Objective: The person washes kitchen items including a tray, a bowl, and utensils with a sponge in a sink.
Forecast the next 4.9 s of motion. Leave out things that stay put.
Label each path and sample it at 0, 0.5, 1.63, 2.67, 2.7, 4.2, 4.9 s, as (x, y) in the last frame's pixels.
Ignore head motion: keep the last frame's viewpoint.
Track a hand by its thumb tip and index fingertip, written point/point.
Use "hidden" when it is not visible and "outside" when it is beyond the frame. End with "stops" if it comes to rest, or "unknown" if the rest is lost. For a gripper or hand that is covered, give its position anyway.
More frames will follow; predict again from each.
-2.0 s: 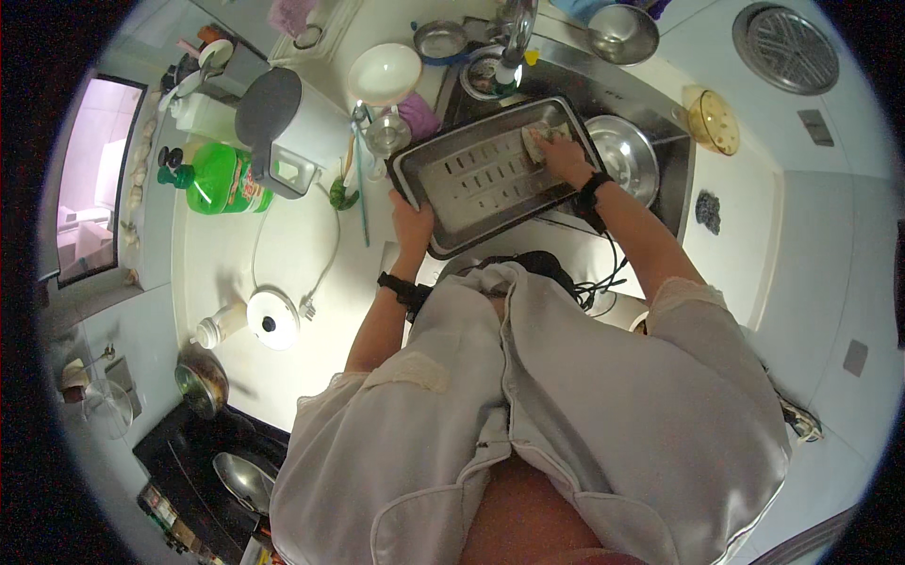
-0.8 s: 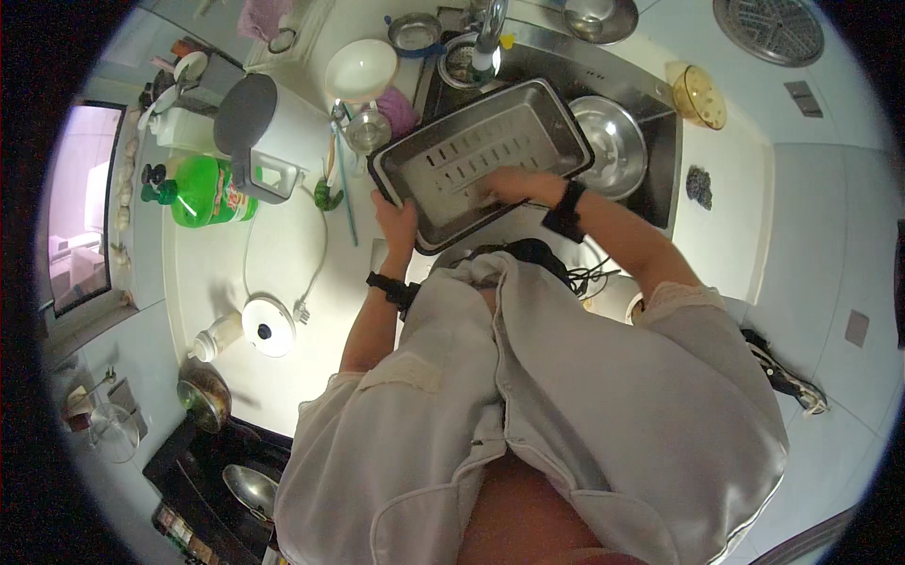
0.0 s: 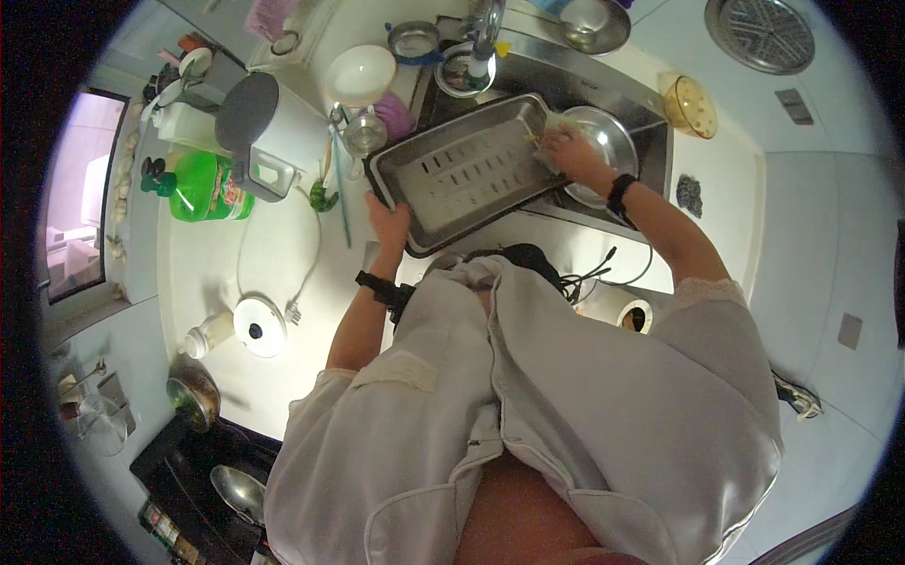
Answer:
slotted steel tray with black rim: (474, 169) (474, 170) (469, 163) (431, 154) stops
pale yellow-green dishcloth: (554, 143) (542, 146) (563, 158) (496, 151) (496, 151) (463, 187) hidden
left hand: (399, 202)/(383, 190) (397, 199)/(382, 187) (400, 187)/(382, 172) (378, 203)/(363, 194) (378, 203)/(362, 194) (390, 210)/(372, 195) (386, 211)/(371, 198)
right hand: (561, 155)/(548, 143) (540, 155)/(527, 144) (568, 166)/(554, 168) (504, 167)/(488, 154) (504, 165)/(487, 154) (485, 198)/(458, 198) (549, 164)/(548, 151)

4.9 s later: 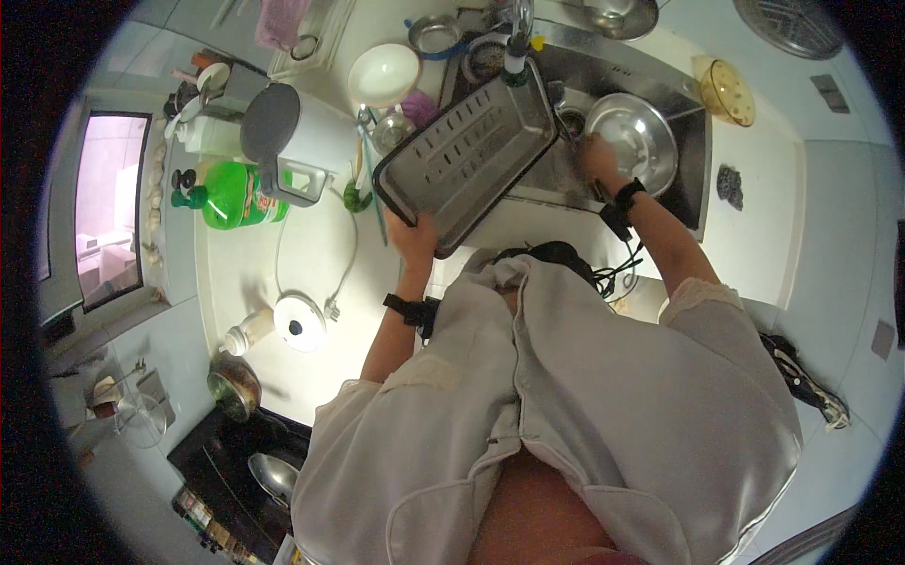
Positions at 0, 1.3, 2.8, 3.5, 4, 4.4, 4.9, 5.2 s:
slotted steel tray with black rim: (468, 154) (602, 99) (538, 155) (577, 73) (576, 109) (555, 116) (565, 99) (584, 101)
pale yellow-green dishcloth: hidden (701, 111) (573, 139) (571, 140) (535, 133) (548, 105) (578, 70) (675, 26)
left hand: (419, 210)/(403, 198) (541, 150)/(520, 127) (484, 188)/(491, 182) (532, 140)/(544, 120) (516, 147)/(530, 124) (495, 148)/(510, 119) (489, 130)/(503, 113) (466, 137)/(484, 116)
right hand: (586, 155)/(584, 141) (686, 129)/(697, 116) (578, 153)/(566, 135) (575, 181)/(576, 128) (553, 147)/(550, 117) (555, 115)/(552, 91) (571, 108)/(568, 81) (669, 54)/(672, 32)

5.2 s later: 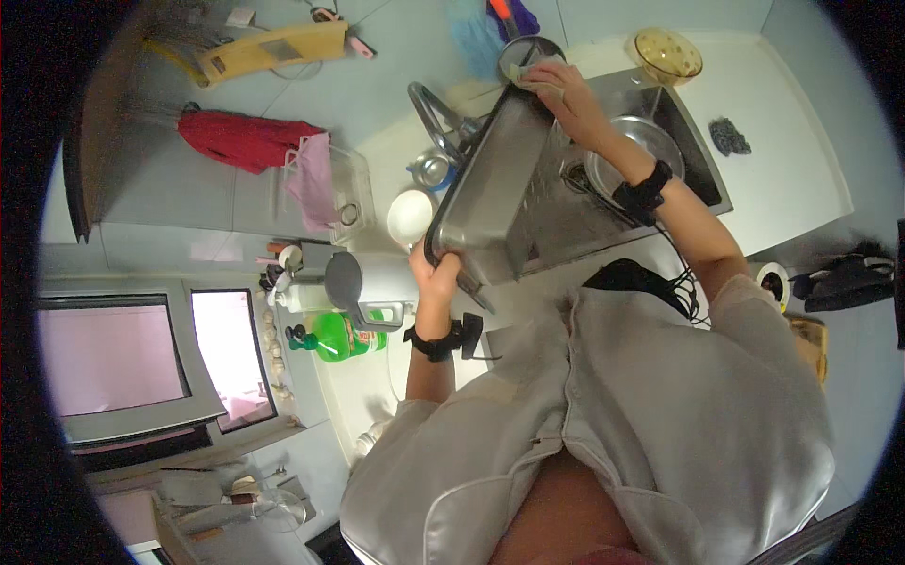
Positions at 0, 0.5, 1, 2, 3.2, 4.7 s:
slotted steel tray with black rim: (509, 184) (485, 176) (514, 138) (550, 162) (517, 140) (467, 140)
pale yellow-green dishcloth: (526, 73) (505, 59) (586, 4) (549, 80) (514, 140) (535, 127)
left hand: (448, 256)/(451, 236) (435, 261)/(436, 248) (437, 259)/(433, 246) (500, 152)/(499, 161) (435, 200)/(458, 189) (382, 249)/(395, 191)
right hand: (542, 97)/(528, 79) (515, 92)/(500, 58) (591, 10)/(573, 13) (535, 90)/(535, 68) (488, 214)/(464, 174) (517, 181)/(512, 124)

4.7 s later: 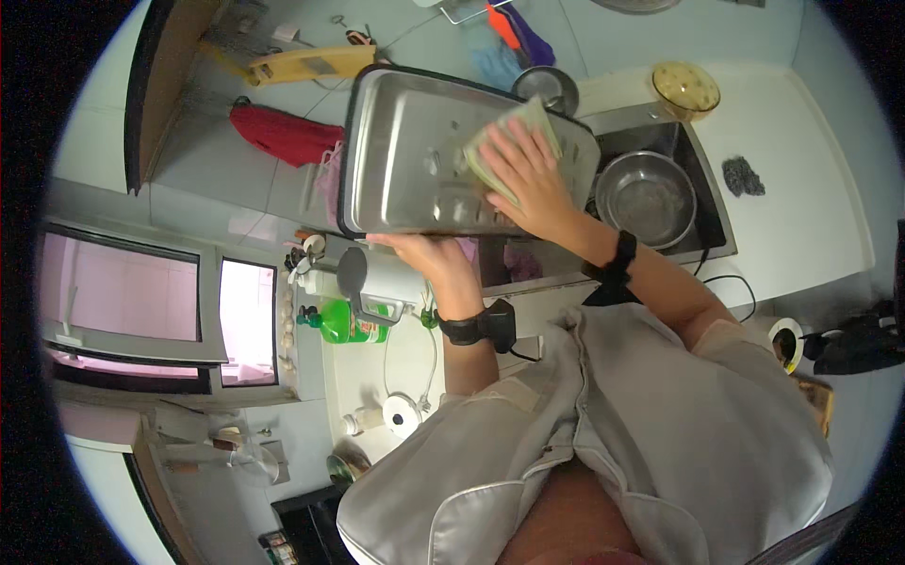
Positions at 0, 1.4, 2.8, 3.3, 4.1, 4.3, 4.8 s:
slotted steel tray with black rim: (455, 155) (440, 164) (437, 175) (433, 195) (446, 192) (454, 189) (488, 175)
pale yellow-green dishcloth: (511, 148) (508, 165) (582, 95) (576, 99) (516, 130) (535, 126) (532, 120)
left hand: (367, 238)/(391, 193) (362, 259)/(377, 204) (374, 235)/(382, 208) (373, 248)/(380, 222) (367, 266)/(384, 215) (369, 264)/(389, 207) (420, 233)/(449, 217)
right hand: (492, 196)/(485, 144) (502, 201)/(492, 157) (586, 107)/(580, 92) (592, 99)/(589, 97) (537, 137)/(518, 126) (553, 131)/(535, 119) (497, 157)/(482, 135)

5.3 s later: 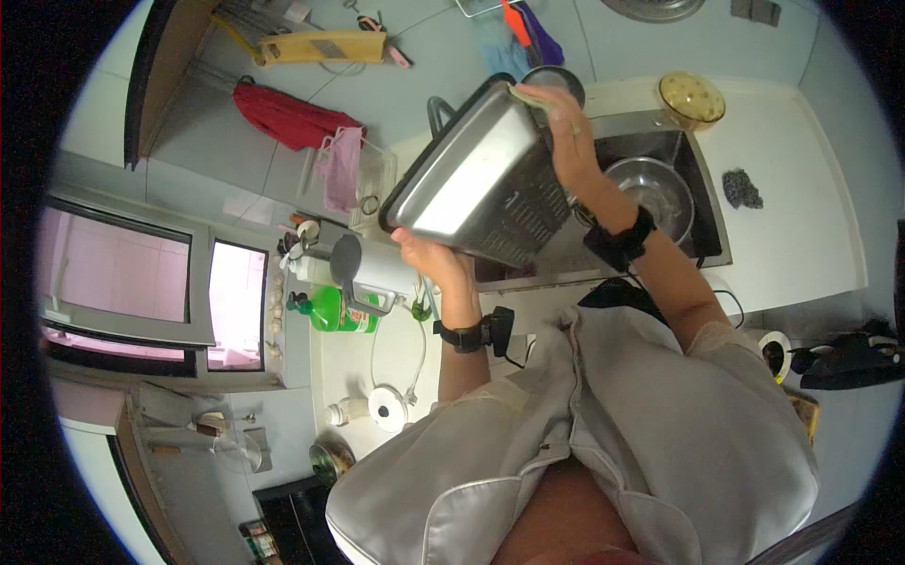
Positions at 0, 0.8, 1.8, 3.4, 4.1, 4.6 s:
slotted steel tray with black rim: (488, 181) (454, 168) (457, 189) (538, 216) (513, 186) (519, 191)
pale yellow-green dishcloth: (529, 96) (574, 184) (575, 107) (539, 174) (581, 150) (638, 128)
left hand: (392, 234)/(415, 201) (358, 249)/(380, 195) (392, 235)/(405, 214) (533, 186)/(509, 181) (417, 184)/(413, 200) (392, 195)/(403, 201)
right hand: (545, 113)/(524, 94) (588, 143)/(570, 138) (582, 97)/(578, 83) (545, 178)/(544, 158) (575, 146)/(575, 133) (630, 122)/(625, 115)

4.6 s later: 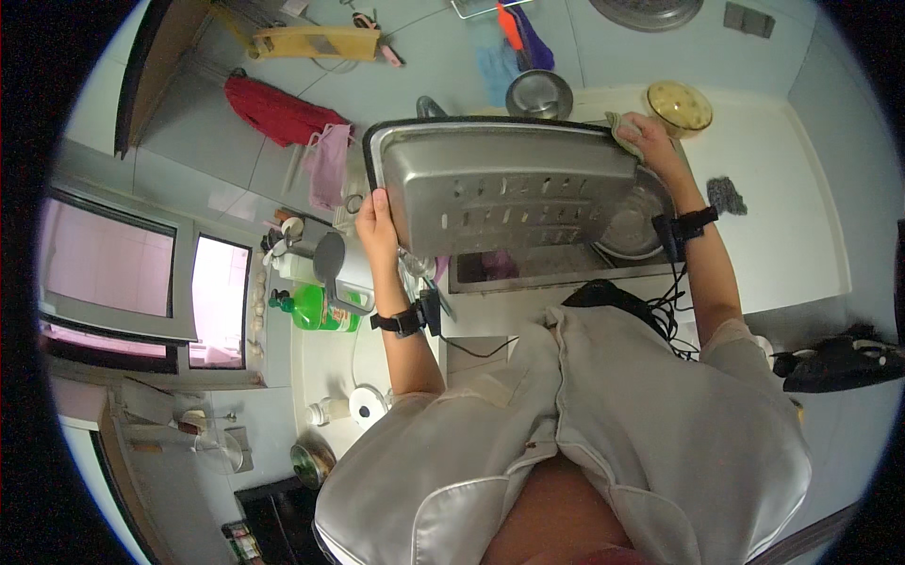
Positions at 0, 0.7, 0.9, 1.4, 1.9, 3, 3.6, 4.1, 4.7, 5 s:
slotted steel tray with black rim: (506, 191) (560, 206) (560, 209) (523, 188) (463, 160) (555, 171) (534, 144) (525, 112) (505, 115) (492, 93)
pale yellow-green dishcloth: (626, 133) (600, 133) (551, 160) (586, 138) (585, 157) (694, 137) (615, 150) (587, 172) (633, 98) (629, 124)
left hand: (379, 190)/(390, 197) (479, 203)/(468, 208) (540, 183)/(533, 184) (447, 171)/(460, 176) (389, 178)/(402, 162) (422, 224)/(443, 208) (496, 237)/(498, 237) (525, 230)/(518, 218) (475, 239)/(472, 226) (426, 198)/(416, 183)
right hand: (619, 127)/(614, 120) (596, 134)/(598, 121) (549, 160)/(552, 140) (579, 139)/(576, 123) (580, 150)/(577, 140) (682, 156)/(688, 124) (604, 174)/(605, 140) (557, 199)/(566, 166) (617, 115)/(617, 93) (614, 135)/(616, 109)

